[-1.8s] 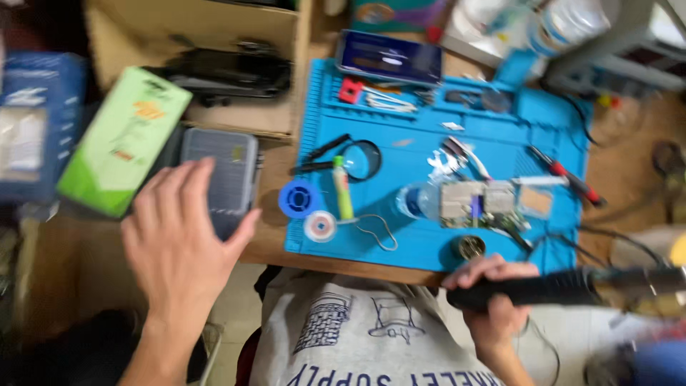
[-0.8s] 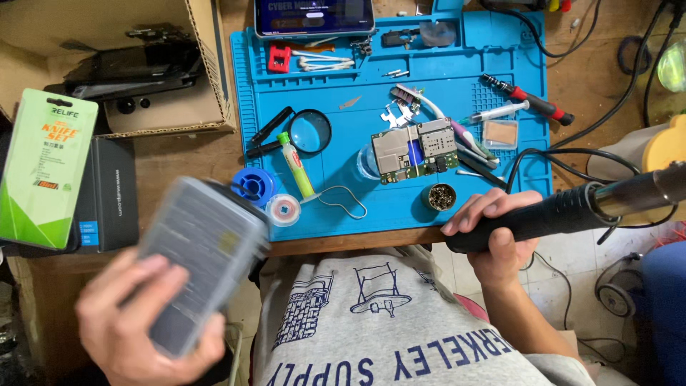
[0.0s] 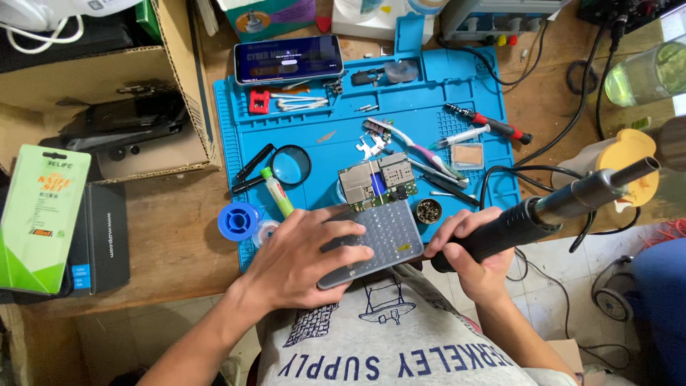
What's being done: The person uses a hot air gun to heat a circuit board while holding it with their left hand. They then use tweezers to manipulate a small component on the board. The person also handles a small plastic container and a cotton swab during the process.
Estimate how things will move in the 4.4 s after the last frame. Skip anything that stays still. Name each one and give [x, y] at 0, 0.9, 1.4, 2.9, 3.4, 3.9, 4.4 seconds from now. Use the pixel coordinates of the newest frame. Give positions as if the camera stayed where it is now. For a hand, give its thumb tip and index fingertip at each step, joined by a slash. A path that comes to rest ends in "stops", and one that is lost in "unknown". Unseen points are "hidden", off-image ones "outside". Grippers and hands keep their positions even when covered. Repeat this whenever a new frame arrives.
translucent plastic screwdriver bit case: [370, 242] [386, 204] stops
black hot air gun: [536, 218] [545, 187] [554, 203] [556, 202] [535, 236] [530, 261] [444, 270]
circuit board banded onto a plastic bottle: [377, 182] [378, 185] [481, 214] [489, 208] [441, 200] [433, 201] [431, 195]
left hand: [350, 283]/[367, 254] [391, 221]/[368, 163] [464, 264]/[444, 184] [456, 251]/[425, 196] [412, 236]/[392, 188] [396, 229]/[390, 179] [404, 224]/[387, 179]
right hand: [448, 246]/[462, 234] [438, 227]/[471, 211] [435, 236]/[464, 193] [439, 238]/[467, 188] [464, 263]/[470, 241] [518, 295]/[463, 267] [441, 294]/[416, 263]

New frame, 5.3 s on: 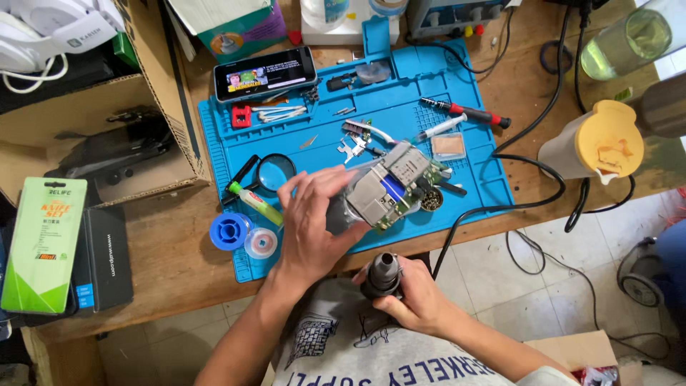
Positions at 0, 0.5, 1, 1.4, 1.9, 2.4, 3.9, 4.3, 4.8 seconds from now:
circuit board banded onto a plastic bottle: [392, 186] [397, 203] stops
black tweezers: [450, 188] [450, 188] [450, 188] [450, 188] [450, 188] [450, 188] [450, 188] [452, 184] [513, 171]
left hand: [373, 221]/[353, 179] [364, 225]/[362, 181] [339, 248]/[327, 215] [377, 279]/[360, 256] [379, 280]/[362, 251] [381, 289]/[363, 258] [388, 288]/[363, 263] [388, 286]/[363, 264] [389, 288]/[359, 268]
right hand: [373, 296]/[362, 283] [367, 299]/[353, 284] [361, 299]/[356, 275] [365, 293]/[377, 268] [364, 296]/[371, 269] [372, 300]/[375, 273] [456, 176]/[465, 175] [449, 193]/[455, 186] [541, 188]/[542, 173]

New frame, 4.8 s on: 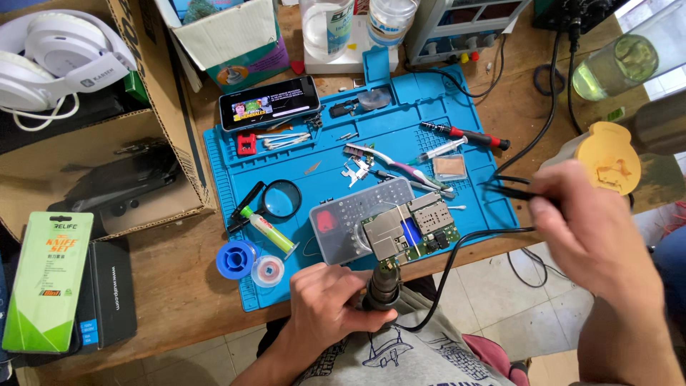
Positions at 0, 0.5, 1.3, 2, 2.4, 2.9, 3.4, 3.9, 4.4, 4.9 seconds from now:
black tweezers: [514, 193] [520, 241] [473, 243] [459, 237] [458, 235] [457, 232] [455, 230] [453, 229] stops
right hand: [540, 206]/[540, 190] [541, 246]/[494, 208] [462, 245]/[457, 227] [451, 242]/[449, 226] [454, 245]/[454, 229] [456, 244]/[458, 230] [456, 247]/[458, 233] [454, 248]/[455, 231] stops

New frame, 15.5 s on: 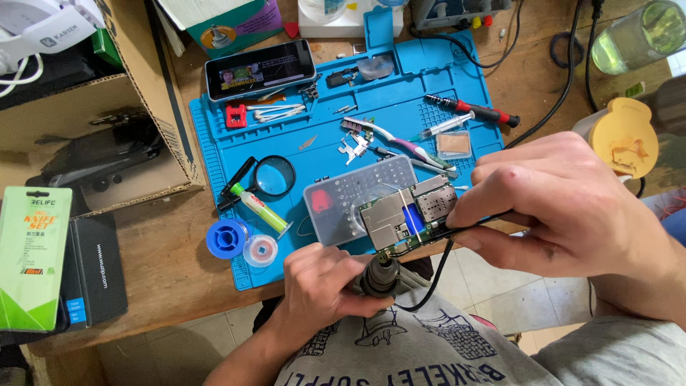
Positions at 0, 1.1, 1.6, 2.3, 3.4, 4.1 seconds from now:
black hot air gun: [381, 274] [381, 275] [380, 276] [381, 276] [381, 295] [518, 290]
black tweezers: [479, 221] [478, 221] [477, 222] [478, 222] [609, 209] [539, 285]
left hand: [394, 297]/[364, 267] [393, 297]/[364, 266] [395, 297]/[364, 268] [395, 298]/[365, 267] [397, 314]/[382, 272] [536, 336]/[519, 296]
right hand: [459, 240]/[461, 218] [461, 239]/[460, 218] [460, 239]/[460, 217] [459, 241]/[462, 219] [601, 209]/[584, 180] [544, 303]/[503, 283]

